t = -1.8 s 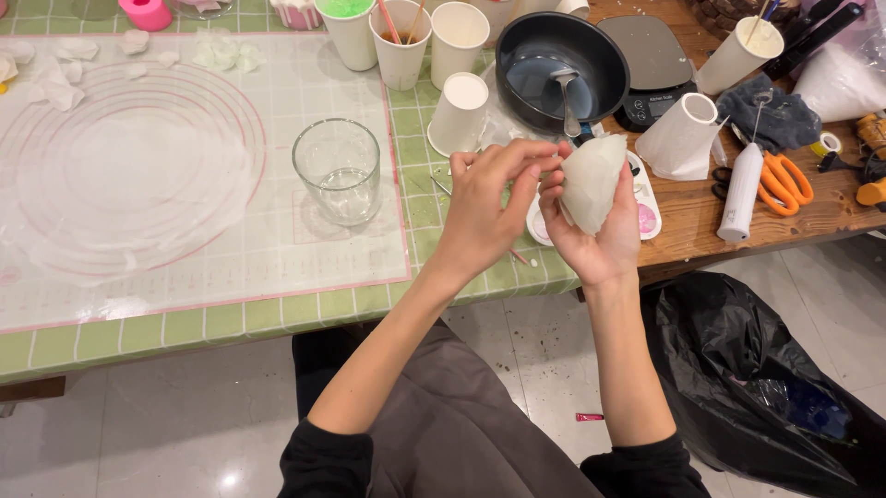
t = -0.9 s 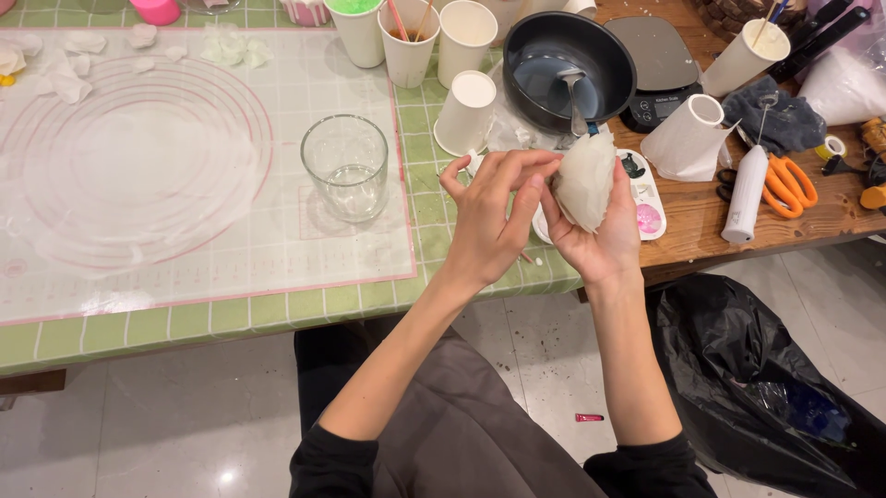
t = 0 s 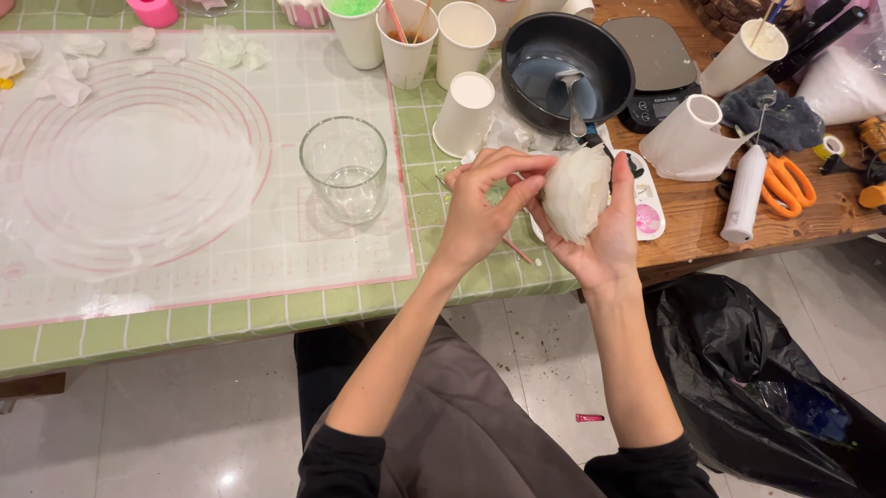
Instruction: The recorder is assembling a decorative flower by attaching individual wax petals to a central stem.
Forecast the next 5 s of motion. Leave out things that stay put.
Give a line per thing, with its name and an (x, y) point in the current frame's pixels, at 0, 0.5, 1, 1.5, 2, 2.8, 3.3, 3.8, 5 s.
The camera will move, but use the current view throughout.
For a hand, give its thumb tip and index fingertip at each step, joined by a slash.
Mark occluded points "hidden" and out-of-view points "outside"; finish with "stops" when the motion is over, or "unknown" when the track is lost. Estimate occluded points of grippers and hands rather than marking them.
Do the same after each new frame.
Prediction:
white wax flower with green stem: (576, 192) (569, 193) (567, 192) (540, 175) (542, 176) (545, 173) (542, 174) (514, 151) (498, 169)
left hand: (543, 186)/(553, 168) (533, 190)/(531, 170) (520, 188)/(533, 166) (503, 168)/(508, 137) (500, 175)/(513, 157) (510, 163)/(513, 156) (489, 145)/(517, 124) outside unknown
right hand: (625, 154)/(552, 154) (622, 152)/(538, 161) (615, 151)/(547, 152) (593, 145)/(535, 137) (594, 150)/(538, 140) (603, 154)/(548, 134) (600, 150)/(544, 125) (539, 124)/(501, 114) (541, 146)/(489, 128)

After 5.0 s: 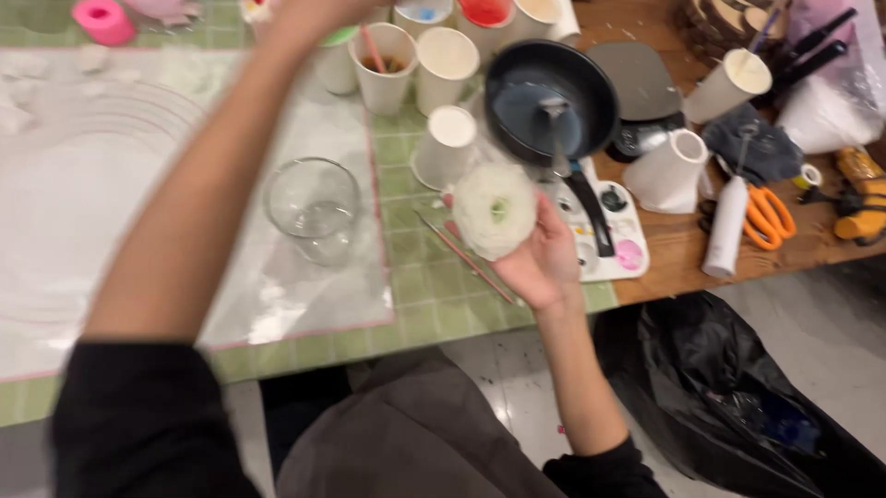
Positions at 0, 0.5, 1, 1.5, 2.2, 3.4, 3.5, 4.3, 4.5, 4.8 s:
white wax flower with green stem: (494, 209) (538, 225) (549, 210) (561, 211) (572, 197) (574, 192) (578, 192) (552, 201) (552, 194) (554, 193)
thin white wax petal: hidden hidden (525, 107) (536, 114) (562, 132) (561, 186) hidden hidden hidden hidden
right hand: (538, 186)/(484, 167) (568, 196)/(527, 182) (571, 185)/(551, 173) (583, 184)/(564, 169) (596, 176)/(570, 154) (605, 174)/(570, 150) (619, 169)/(574, 152) (593, 164)/(537, 167) (591, 160)/(540, 160) (590, 161)/(541, 158)

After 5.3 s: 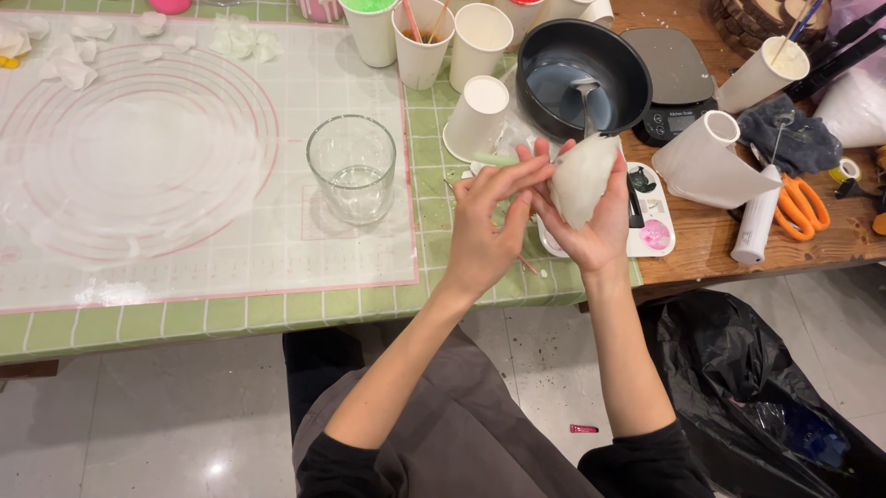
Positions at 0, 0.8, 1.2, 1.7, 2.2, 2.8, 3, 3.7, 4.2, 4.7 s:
white wax flower with green stem: (583, 178) (596, 191) (594, 192) (587, 177) (572, 166) (545, 143) (530, 131) (511, 114) (565, 155) (594, 162)
left hand: (528, 195)/(543, 161) (534, 211)/(549, 169) (532, 215)/(551, 167) (521, 206)/(527, 168) (520, 199)/(519, 156) (503, 183)/(499, 135) (476, 150)/(497, 128) (458, 102)/(492, 108) (572, 107)/(556, 81) (568, 128)/(576, 102)
right hand: (619, 149)/(572, 144) (644, 162)/(589, 154) (643, 161)/(591, 158) (635, 148)/(589, 142) (619, 136)/(562, 120) (600, 143)/(543, 113) (597, 136)/(541, 109) (614, 115)/(534, 112) (608, 123)/(549, 121) (603, 137)/(568, 136)

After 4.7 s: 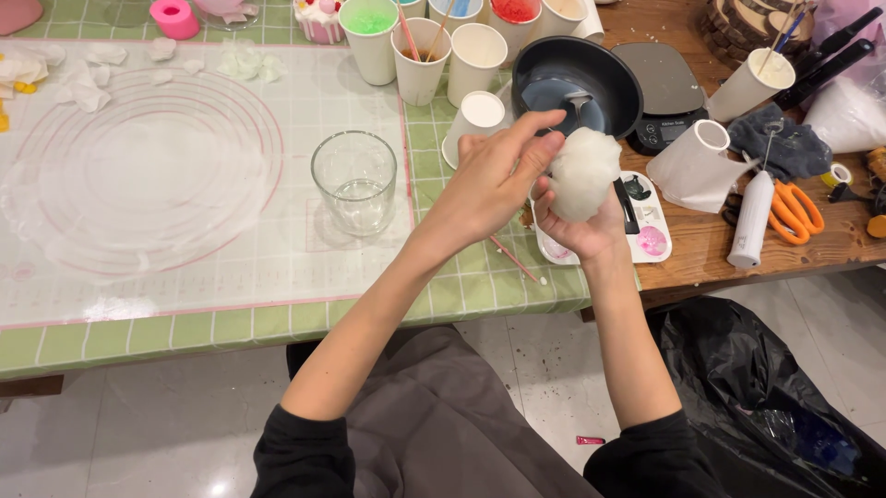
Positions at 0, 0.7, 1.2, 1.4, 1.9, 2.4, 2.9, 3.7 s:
white wax flower with green stem: (584, 173) (592, 175) (589, 185) (595, 187) (591, 192) (589, 188) (586, 185) (564, 136)
left hand: (555, 142)/(563, 117) (558, 148)/(567, 138) (570, 200)/(570, 157) (574, 206)/(568, 173) (570, 207)/(560, 183) (566, 201)/(555, 168) (554, 194)/(545, 149) unknown
right hand: (592, 149)/(558, 148) (599, 152)/(566, 153) (622, 144)/(579, 150) (616, 147)/(577, 158) (611, 148)/(558, 166) (606, 147)/(556, 168) (604, 144)/(556, 166) (582, 95)/(546, 129)

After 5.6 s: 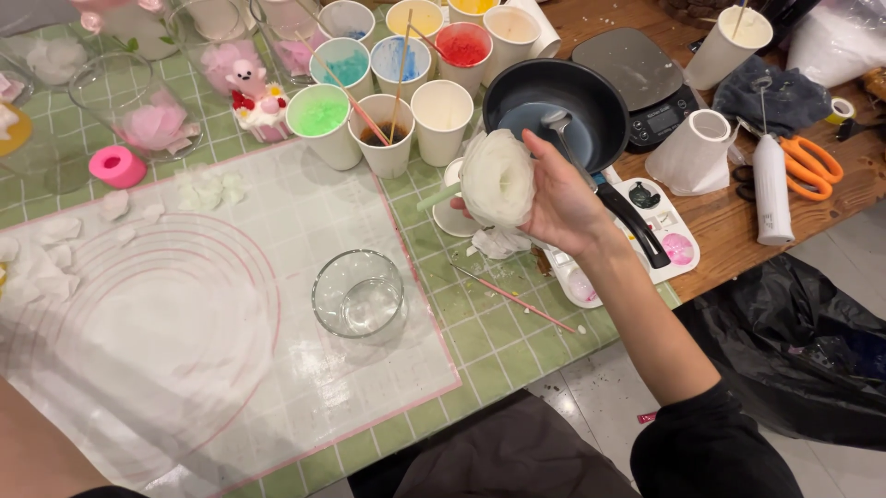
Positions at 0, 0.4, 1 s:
right hand: (531, 130)/(472, 148) (530, 139)/(478, 137) (520, 181)/(485, 156)

